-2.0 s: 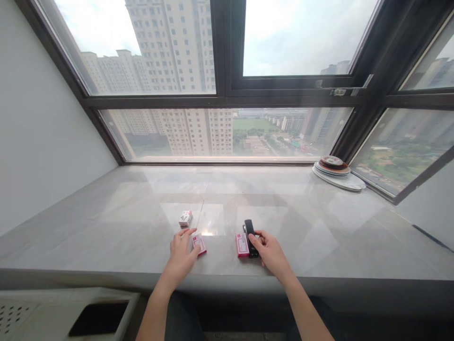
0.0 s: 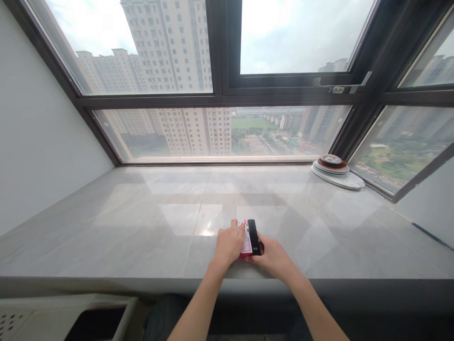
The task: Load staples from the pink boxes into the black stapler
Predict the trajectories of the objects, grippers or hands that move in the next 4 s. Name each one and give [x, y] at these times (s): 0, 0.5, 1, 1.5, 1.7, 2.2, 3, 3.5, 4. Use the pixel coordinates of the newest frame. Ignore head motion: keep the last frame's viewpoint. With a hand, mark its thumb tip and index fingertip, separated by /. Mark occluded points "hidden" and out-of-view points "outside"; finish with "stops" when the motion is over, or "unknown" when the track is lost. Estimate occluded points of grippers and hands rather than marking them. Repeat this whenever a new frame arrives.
black stapler: [254, 237] [314, 226] stops
pink staple box: [245, 256] [310, 243] [306, 241] stops
pink staple box: [245, 254] [309, 240] [306, 238] stops
pink staple box: [245, 243] [309, 231] stops
small white patterned box: [242, 225] [298, 215] stops
left hand: [243, 227]/[242, 227] [307, 215]/[296, 215] [247, 235]/[248, 229] [226, 247]/[226, 230] unknown
right hand: [250, 259]/[247, 238] [313, 245]/[306, 234] [279, 242]/[277, 225] [251, 246]/[252, 228] unknown

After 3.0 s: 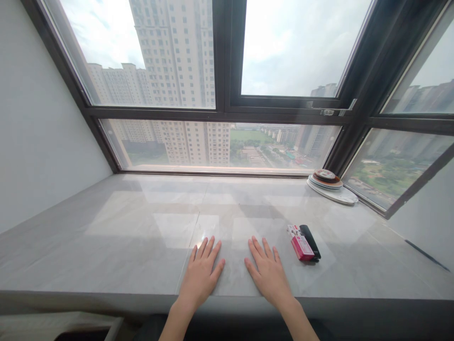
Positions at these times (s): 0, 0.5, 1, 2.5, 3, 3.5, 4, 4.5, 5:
black stapler: [310, 242] [310, 242] [310, 242] [241, 241] [251, 244] [251, 243] [252, 248] [239, 249] [254, 250]
pink staple box: [302, 256] [302, 256] [302, 256] [302, 256] [302, 256] [302, 256] [223, 248] [239, 271] [243, 268]
pink staple box: [302, 253] [302, 253] [302, 253] hidden hidden [187, 259] stops
pink staple box: [304, 246] [304, 246] [304, 246] [225, 244] [198, 235] stops
right hand: [249, 259]/[249, 241] [249, 259]/[249, 241] [250, 260]/[249, 242] [243, 241]/[241, 246] [254, 243]/[252, 244] [253, 243]/[253, 243] [257, 247]/[259, 240] [233, 250]/[233, 243] [282, 243]/[276, 254]

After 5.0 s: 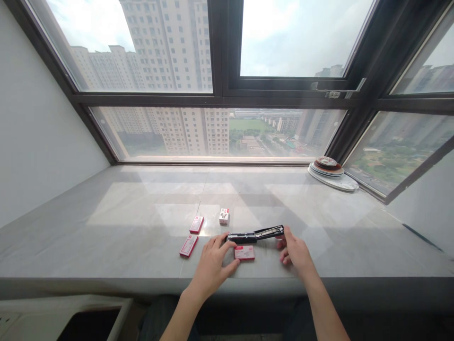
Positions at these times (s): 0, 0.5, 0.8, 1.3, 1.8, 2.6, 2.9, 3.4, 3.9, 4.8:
black stapler: [255, 236] [255, 236] [255, 236] [255, 236] [255, 236] [241, 235] [243, 236] [246, 234] [243, 228] [185, 229]
pink staple box: [244, 253] [247, 252] [236, 254] [233, 255] [245, 253] [249, 253] [240, 255] [198, 241] hidden hidden
pink staple box: [196, 224] [196, 224] [196, 224] [196, 224] [196, 224] [196, 224] [196, 224] [197, 225] [221, 216] hidden
small white patterned box: [224, 216] [224, 216] [224, 216] [224, 216] [224, 216] [224, 216] [224, 216] [224, 216] [229, 218] [178, 220]
left hand: [237, 259]/[239, 247] [234, 261]/[235, 251] [235, 261]/[235, 251] [233, 261]/[234, 251] [237, 253]/[236, 262] [248, 253]/[242, 250] [244, 257]/[241, 255] [204, 240]/[202, 232] [231, 229]/[231, 217] [170, 229]/[174, 218]
right hand: [282, 228]/[276, 239] [261, 244]/[264, 252] [238, 238]/[238, 240] [236, 255]/[237, 258] [258, 250]/[264, 262] [239, 238]/[242, 232] [242, 237]/[244, 232] [245, 233]/[247, 230] [242, 223]/[240, 228] [202, 226]/[205, 218]

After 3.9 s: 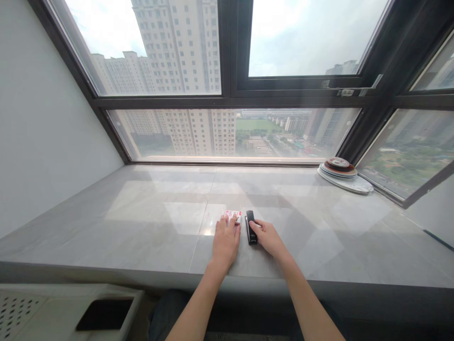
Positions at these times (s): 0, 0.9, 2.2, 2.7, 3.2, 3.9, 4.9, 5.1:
black stapler: [250, 227] [194, 227] stops
pink staple box: [229, 215] hidden [181, 217] stops
small white patterned box: [237, 217] [188, 217] stops
left hand: [239, 228]/[239, 216] [181, 225]/[185, 215] [245, 243]/[244, 226] unknown
right hand: [250, 223]/[247, 227] [211, 224]/[213, 217] unknown

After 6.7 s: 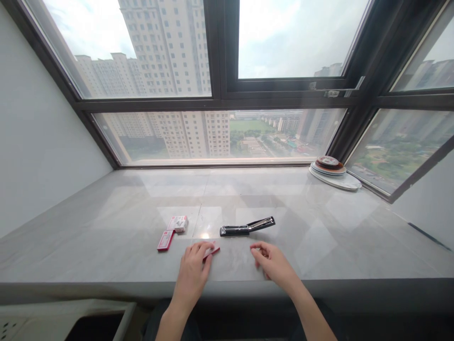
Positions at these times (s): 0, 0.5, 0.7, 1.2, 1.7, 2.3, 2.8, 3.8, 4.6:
black stapler: [248, 228] [248, 228] [248, 228] [248, 228] [248, 228] [248, 234] [247, 235] [243, 238] [255, 231]
pink staple box: [211, 251] [250, 249] [244, 250] [242, 249] [247, 252] stops
left hand: [210, 255]/[214, 246] [236, 255]/[236, 238] [236, 256]/[236, 236] [236, 256]/[236, 238] [235, 247]/[236, 246] [231, 246]/[229, 239] [230, 245]/[228, 239] [231, 246]/[229, 238] [237, 264]/[259, 254]

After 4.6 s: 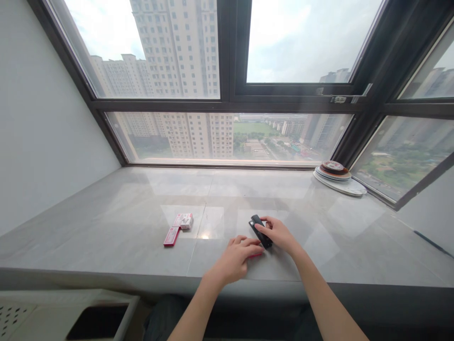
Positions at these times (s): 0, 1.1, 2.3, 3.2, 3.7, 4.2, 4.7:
black stapler: [260, 231] [253, 240] [254, 242] [254, 242] [254, 241] [286, 235] [321, 231]
pink staple box: [254, 253] [245, 254] [245, 254] [245, 254] [247, 256] [282, 251] [317, 245]
pink staple box: [171, 236] [192, 248] [246, 251] [246, 251] [247, 254] [282, 248] [316, 243]
pink staple box: [177, 221] [177, 221] [178, 228] [245, 245] [245, 245] [280, 240] [316, 235]
small white patterned box: [186, 221] [186, 221] [186, 221] [186, 221] [242, 227] [272, 224] [305, 218]
left hand: [242, 262]/[264, 253] [195, 255]/[192, 235] [178, 234]/[178, 221] [209, 224]/[208, 218] [238, 222]/[239, 224] [276, 224]/[269, 225] [309, 221]/[295, 214]
right hand: [258, 226]/[259, 223] [256, 237]/[255, 233] [256, 238]/[254, 235] unknown

